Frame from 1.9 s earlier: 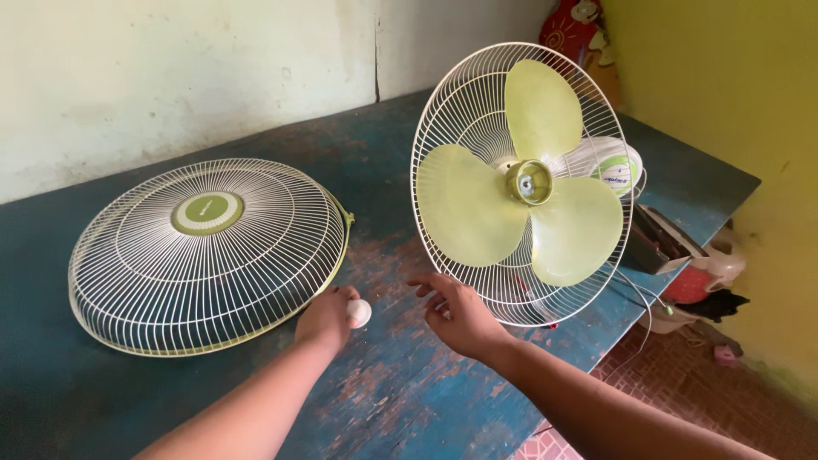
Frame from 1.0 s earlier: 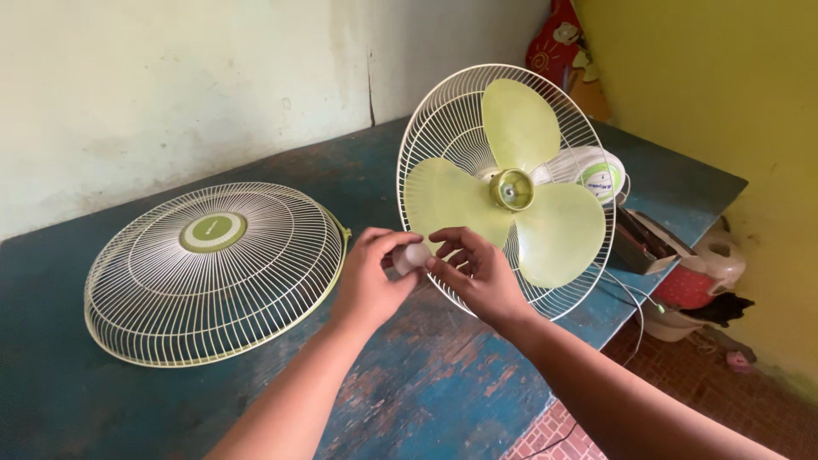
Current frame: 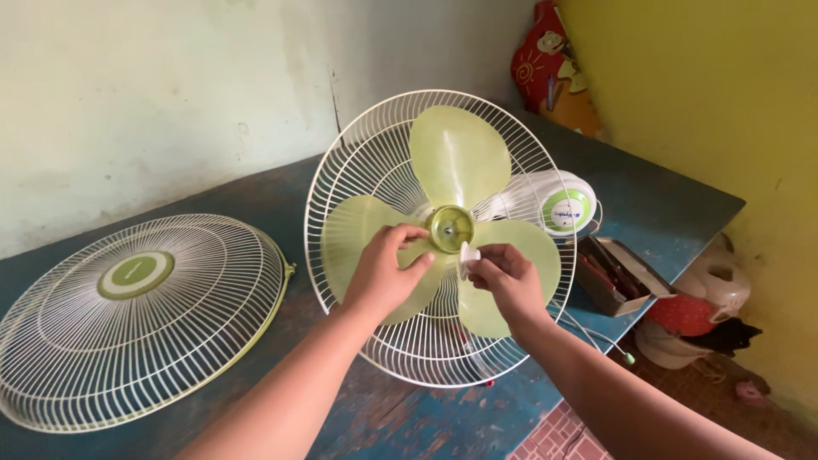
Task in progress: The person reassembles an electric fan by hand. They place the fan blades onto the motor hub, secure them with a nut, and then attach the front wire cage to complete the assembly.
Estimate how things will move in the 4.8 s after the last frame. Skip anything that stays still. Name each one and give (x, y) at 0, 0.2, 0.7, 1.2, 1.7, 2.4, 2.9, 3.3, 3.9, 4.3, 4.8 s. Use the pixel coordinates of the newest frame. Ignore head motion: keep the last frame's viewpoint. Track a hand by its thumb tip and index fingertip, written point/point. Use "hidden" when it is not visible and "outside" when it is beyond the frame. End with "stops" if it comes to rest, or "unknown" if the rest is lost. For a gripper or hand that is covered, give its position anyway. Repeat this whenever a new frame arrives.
white plastic blade nut: (469, 259) (484, 254) (463, 234) (447, 229) stops
left hand: (431, 257)/(422, 232) (448, 268)/(441, 254) (437, 247)/(420, 203) (450, 257)/(428, 214) (452, 257)/(427, 220) (446, 256)/(426, 220) (443, 254)/(425, 220) (444, 256)/(427, 220) (447, 256)/(427, 219) (433, 248)/(427, 218) (435, 250)/(430, 216)
right hand: (474, 260)/(475, 252) (496, 255)/(487, 245) (465, 245)/(474, 225) (450, 243)/(450, 216) (452, 243)/(443, 218) (440, 235)/(457, 223) (445, 236)/(461, 213) (449, 246)/(442, 221) (442, 237)/(453, 217) (438, 231)/(460, 227) (448, 239)/(444, 211)

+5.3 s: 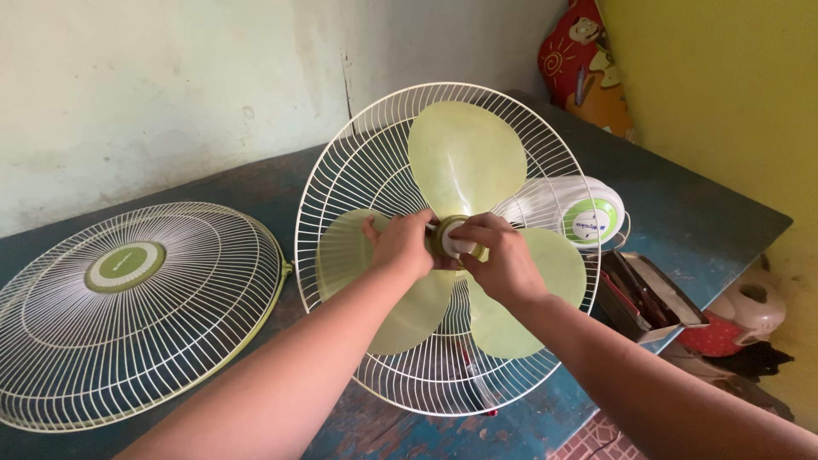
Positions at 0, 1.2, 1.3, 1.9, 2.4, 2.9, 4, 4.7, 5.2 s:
white plastic blade nut: (458, 238) (460, 241) (460, 240) (459, 244) (464, 244) (456, 240) (510, 249) (498, 267) (495, 249)
left hand: (442, 267)/(436, 230) (451, 265)/(436, 229) (448, 264)/(436, 228) (445, 265)/(436, 230) (437, 263)/(437, 230) (452, 268)/(437, 230) (455, 248)/(433, 232) (453, 245)/(437, 242) (452, 240)/(435, 245)
right hand: (462, 258)/(454, 229) (457, 263)/(458, 226) (456, 256)/(468, 222) (454, 249)/(470, 227) (459, 255)/(468, 227) (457, 263)/(455, 232) (513, 255)/(510, 240) (495, 270)/(499, 251) (489, 257)/(487, 229)

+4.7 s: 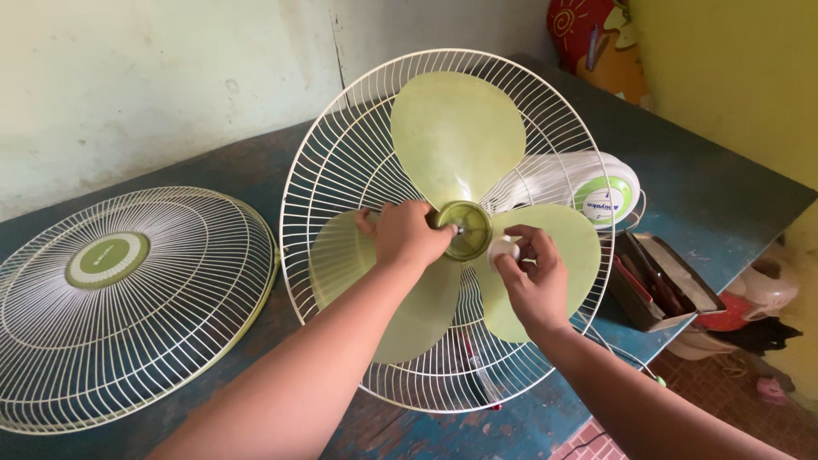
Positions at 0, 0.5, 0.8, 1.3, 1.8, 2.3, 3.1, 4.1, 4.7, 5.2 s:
white plastic blade nut: (504, 252) (500, 234) (498, 231) (493, 229) (502, 228) (505, 216) (467, 227) stops
left hand: (455, 229)/(437, 225) (454, 223)/(435, 229) (451, 228)/(433, 224) (449, 229)/(429, 237) (447, 233)/(424, 227) (426, 282)/(374, 244) (440, 246)/(445, 208) (454, 259)/(452, 191) (461, 262)/(452, 199) (462, 263)/(452, 200)
right hand: (500, 255)/(505, 234) (493, 241)/(492, 211) (495, 235)/(485, 205) (502, 242)/(480, 201) (504, 234)/(491, 205) (501, 225)/(514, 201) (461, 244)/(465, 203) (460, 247)/(456, 216) (458, 247)/(468, 218) (450, 241)/(477, 215)

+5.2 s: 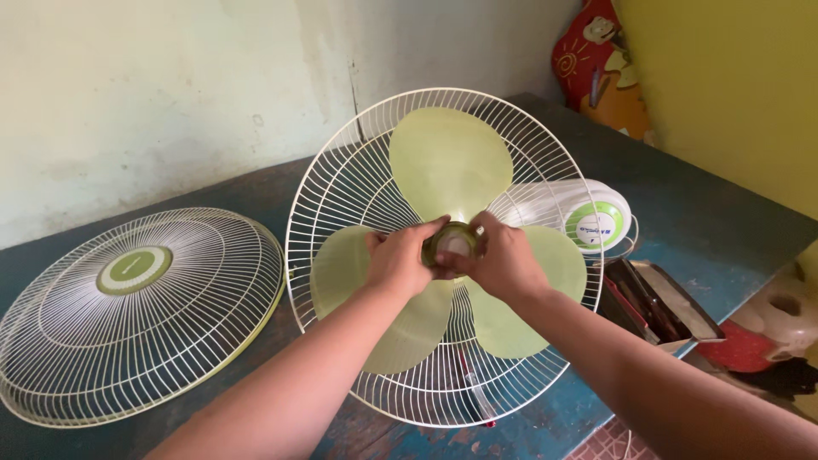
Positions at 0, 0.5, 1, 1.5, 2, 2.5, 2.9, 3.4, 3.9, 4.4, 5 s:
right hand: (443, 258)/(468, 234) (445, 250)/(472, 253) (444, 251)/(469, 250) (449, 255)/(465, 245) (446, 253)/(462, 245) (452, 262)/(453, 242) (449, 263)/(466, 236) (450, 260)/(469, 243) (444, 257)/(474, 252) (459, 269)/(448, 244) (456, 273)/(453, 244)

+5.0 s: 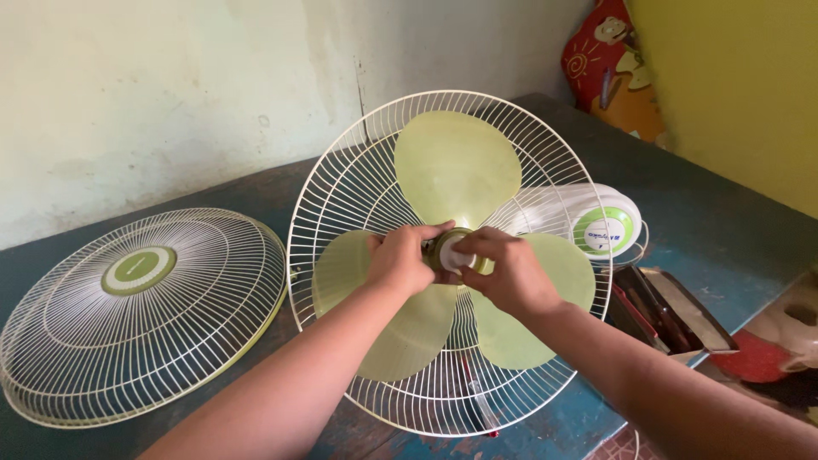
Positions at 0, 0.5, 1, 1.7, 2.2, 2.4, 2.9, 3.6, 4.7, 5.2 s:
left hand: (460, 285)/(454, 227) (456, 275)/(453, 226) (452, 283)/(457, 227) (452, 283)/(455, 225) (459, 279)/(456, 225) (458, 282)/(458, 228) (440, 274)/(439, 227) (441, 269)/(435, 225) (447, 268)/(438, 224) (463, 258)/(434, 237)
right hand: (461, 275)/(459, 246) (459, 265)/(464, 241) (459, 264)/(471, 245) (458, 273)/(448, 247) (461, 267)/(460, 239) (464, 273)/(455, 244) (451, 274)/(445, 246) (454, 273)/(446, 241) (457, 255)/(469, 217) (474, 251)/(528, 272)

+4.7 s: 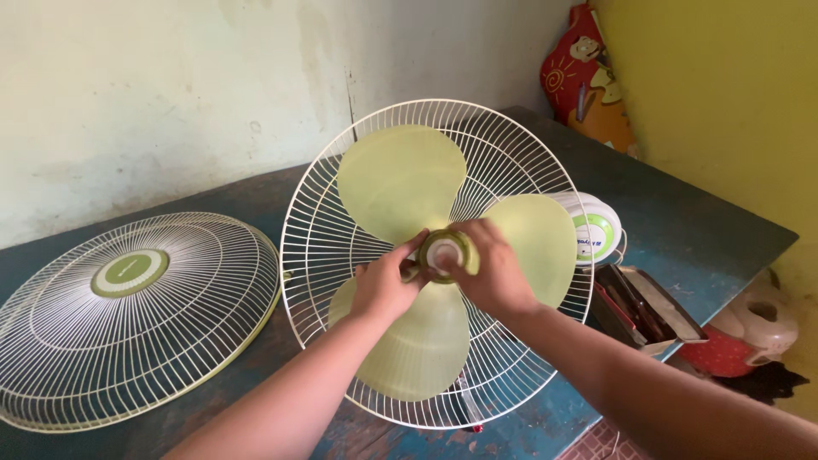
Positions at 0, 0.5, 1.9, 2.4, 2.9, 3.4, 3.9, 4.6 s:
white plastic blade nut: (445, 256) (446, 260) (438, 236) (425, 211) (423, 215) stops
green three-blade fan propeller: (444, 256) (444, 259) (438, 236) (425, 218) (423, 221) stops
white fan body with rear wire cage: (440, 262) (440, 262) (433, 256) (429, 243) (427, 245) stops
left hand: (436, 275)/(426, 233) (451, 265)/(423, 245) (443, 234)/(409, 222) (427, 202)/(401, 205) (414, 195)/(404, 211) (408, 219)/(404, 206) (402, 220)/(402, 210) (405, 217)/(410, 210)
right hand: (445, 261)/(456, 225) (461, 258)/(512, 279) (579, 286)/(581, 276) (584, 241)/(590, 244) (502, 213)/(509, 195) (435, 210)/(432, 200) (436, 212)/(425, 203) (414, 213)/(413, 192)

